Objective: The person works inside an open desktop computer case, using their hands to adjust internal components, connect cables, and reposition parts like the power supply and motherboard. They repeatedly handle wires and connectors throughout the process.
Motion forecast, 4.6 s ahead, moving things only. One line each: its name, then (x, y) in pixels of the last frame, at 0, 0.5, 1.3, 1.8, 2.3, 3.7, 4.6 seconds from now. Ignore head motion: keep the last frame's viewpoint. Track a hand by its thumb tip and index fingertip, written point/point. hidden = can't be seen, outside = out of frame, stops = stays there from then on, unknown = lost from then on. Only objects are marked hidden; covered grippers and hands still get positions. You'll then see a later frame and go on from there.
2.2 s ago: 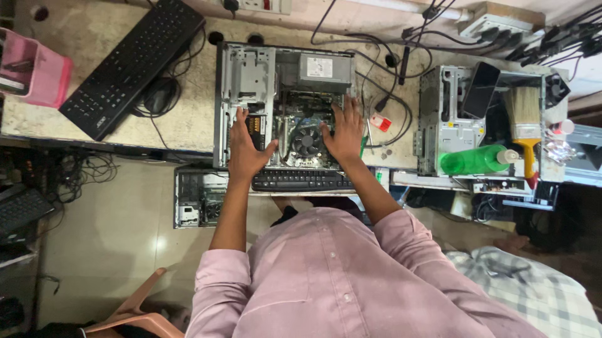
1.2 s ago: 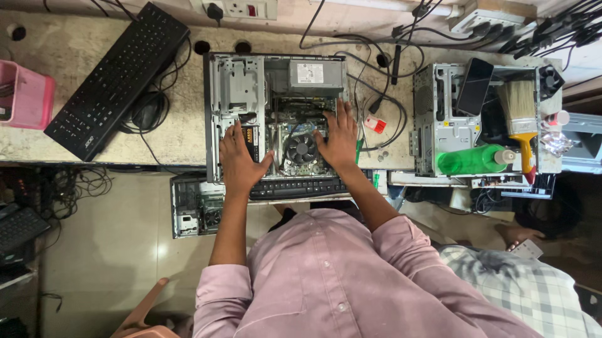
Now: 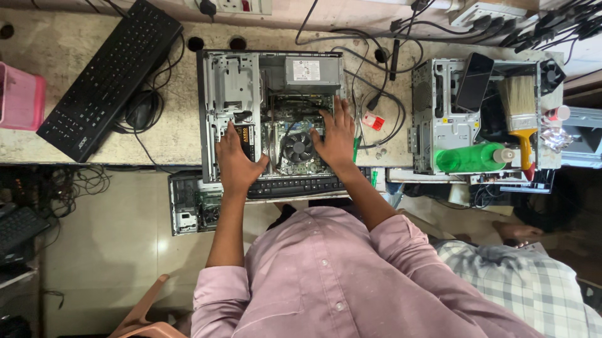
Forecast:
hinged metal drive cage: (233, 112) (238, 111) (211, 107) (216, 108) (215, 116) (204, 112) (204, 112)
black smartphone: (474, 82) (474, 82) (476, 69) (474, 66) (472, 79) stops
bundle of drive power wires: hidden (253, 113) (253, 113) (253, 113) (253, 113) (253, 113) (233, 127)
left hand: (263, 157)/(227, 122) (252, 157)/(221, 116) (203, 163)/(196, 114) (205, 163)/(196, 113) (207, 152)/(187, 125) (250, 147)/(228, 129) (241, 144)/(238, 133)
right hand: (314, 130)/(322, 111) (363, 112)/(381, 93) (461, 81)/(500, 77) (440, 72)/(486, 56) (268, 137)/(265, 133) (302, 153)/(304, 150) (301, 142)/(303, 141)

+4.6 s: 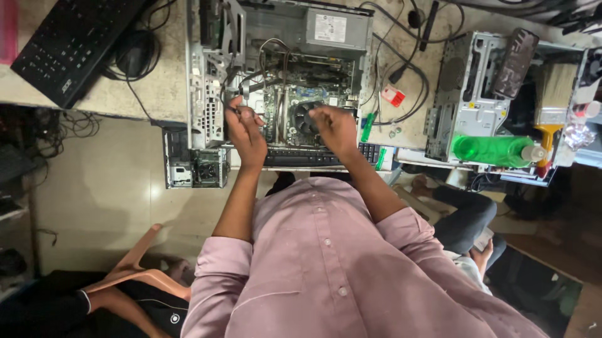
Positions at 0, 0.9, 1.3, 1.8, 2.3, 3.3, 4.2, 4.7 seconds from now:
black cable with yellow connector: hidden (265, 83) (268, 108) (277, 107) (331, 82) (317, 77) (320, 76) (331, 62)
bundle of drive power wires: (239, 90) (233, 97) (242, 94) (243, 92) (251, 91) (261, 93) (272, 71) (298, 41)
left hand: (246, 111)/(244, 98) (241, 112)/(242, 99) (254, 110)/(253, 98) (254, 104)/(255, 101) (257, 106)/(258, 95) (263, 109)/(263, 106) (284, 99)/(283, 91) (314, 70)/(321, 62)
right hand: (312, 114)/(314, 113) (268, 97)/(268, 91) (273, 120)/(269, 114) (278, 114)/(274, 107) (345, 93)/(354, 74) (333, 87)/(329, 76) (342, 76)/(374, 45) (355, 74)/(382, 38)

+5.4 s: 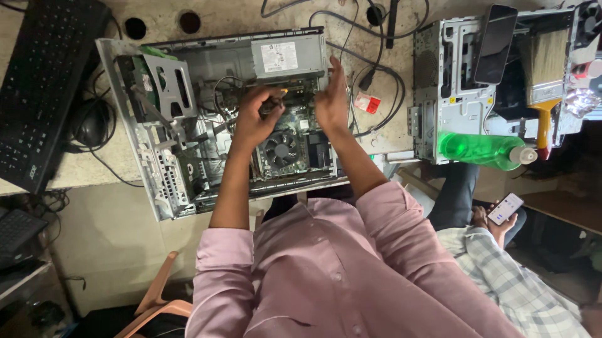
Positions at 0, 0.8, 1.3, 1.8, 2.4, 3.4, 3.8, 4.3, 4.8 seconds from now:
black cable with yellow connector: (276, 96) (243, 100) (283, 101) (285, 101) (282, 109) hidden hidden (274, 110) (274, 110)
bundle of drive power wires: (222, 122) (222, 122) (222, 122) (222, 122) (222, 122) (222, 122) (222, 122) (222, 122) (215, 142)
left hand: (281, 106)/(282, 93) (245, 106)/(248, 98) (284, 105)/(285, 93) (287, 105)/(280, 104) (277, 95)/(276, 87) (297, 98)/(297, 96) (295, 96)/(297, 95) (267, 126)/(267, 117) (239, 163)/(233, 152)
right hand: (325, 95)/(335, 55) (320, 94)/(332, 60) (323, 84)/(331, 62) (326, 80)/(330, 63) (326, 80)/(332, 64) (330, 77)/(332, 63) (329, 78)/(334, 62) (331, 75)/(337, 60) (307, 108)/(298, 93)

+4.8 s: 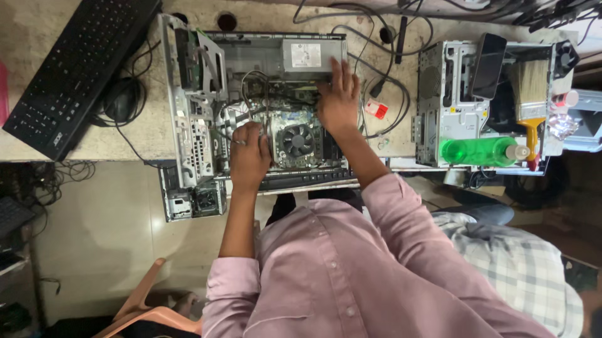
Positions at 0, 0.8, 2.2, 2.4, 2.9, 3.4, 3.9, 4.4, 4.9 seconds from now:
black cable with yellow connector: (296, 101) (296, 101) (311, 96) (307, 97) (301, 101) (301, 94) (309, 91) (271, 79) (285, 79)
left hand: (264, 137)/(260, 126) (264, 136)/(260, 129) (256, 141)/(258, 130) (256, 141)/(258, 130) (284, 111)/(290, 95) (292, 84)/(290, 82) (304, 87)/(309, 78) (268, 80)/(272, 81) (281, 80)/(282, 79)
right hand: (326, 100)/(320, 86) (319, 95)/(320, 86) (322, 92)/(312, 80) (318, 93)/(310, 84) (310, 103)/(311, 99) (315, 95)/(319, 98) (326, 82)/(324, 72) (339, 81)/(348, 57) (339, 81)/(347, 59)

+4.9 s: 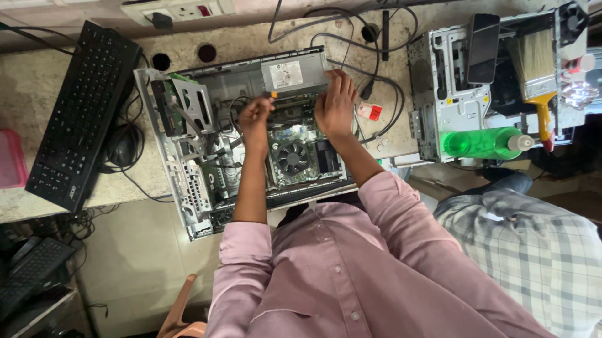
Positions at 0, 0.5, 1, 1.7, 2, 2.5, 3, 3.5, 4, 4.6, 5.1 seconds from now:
black cable with yellow connector: (272, 98) (292, 112) (296, 109) hidden hidden hidden hidden hidden hidden hidden hidden
left hand: (267, 102)/(268, 100) (283, 112)/(290, 104) (286, 108)/(291, 102) stops
right hand: (323, 94)/(328, 71) (321, 99)/(326, 77) (319, 104)/(318, 94) (316, 104)/(308, 94) (312, 106)/(305, 100) (313, 109)/(307, 102) (312, 108)/(307, 103) (312, 109)/(304, 98) stops

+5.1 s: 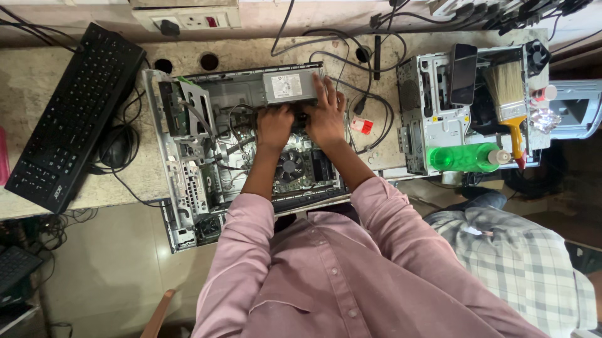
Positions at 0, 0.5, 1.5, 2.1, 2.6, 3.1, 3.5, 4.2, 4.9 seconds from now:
right hand: (309, 121)/(302, 111) (310, 120)/(305, 119) (316, 116)/(315, 100) (305, 123)/(298, 113) (303, 124)/(302, 118) (303, 127)/(305, 124) (308, 123)/(299, 111) (314, 105)/(333, 87) (332, 104)/(330, 102)

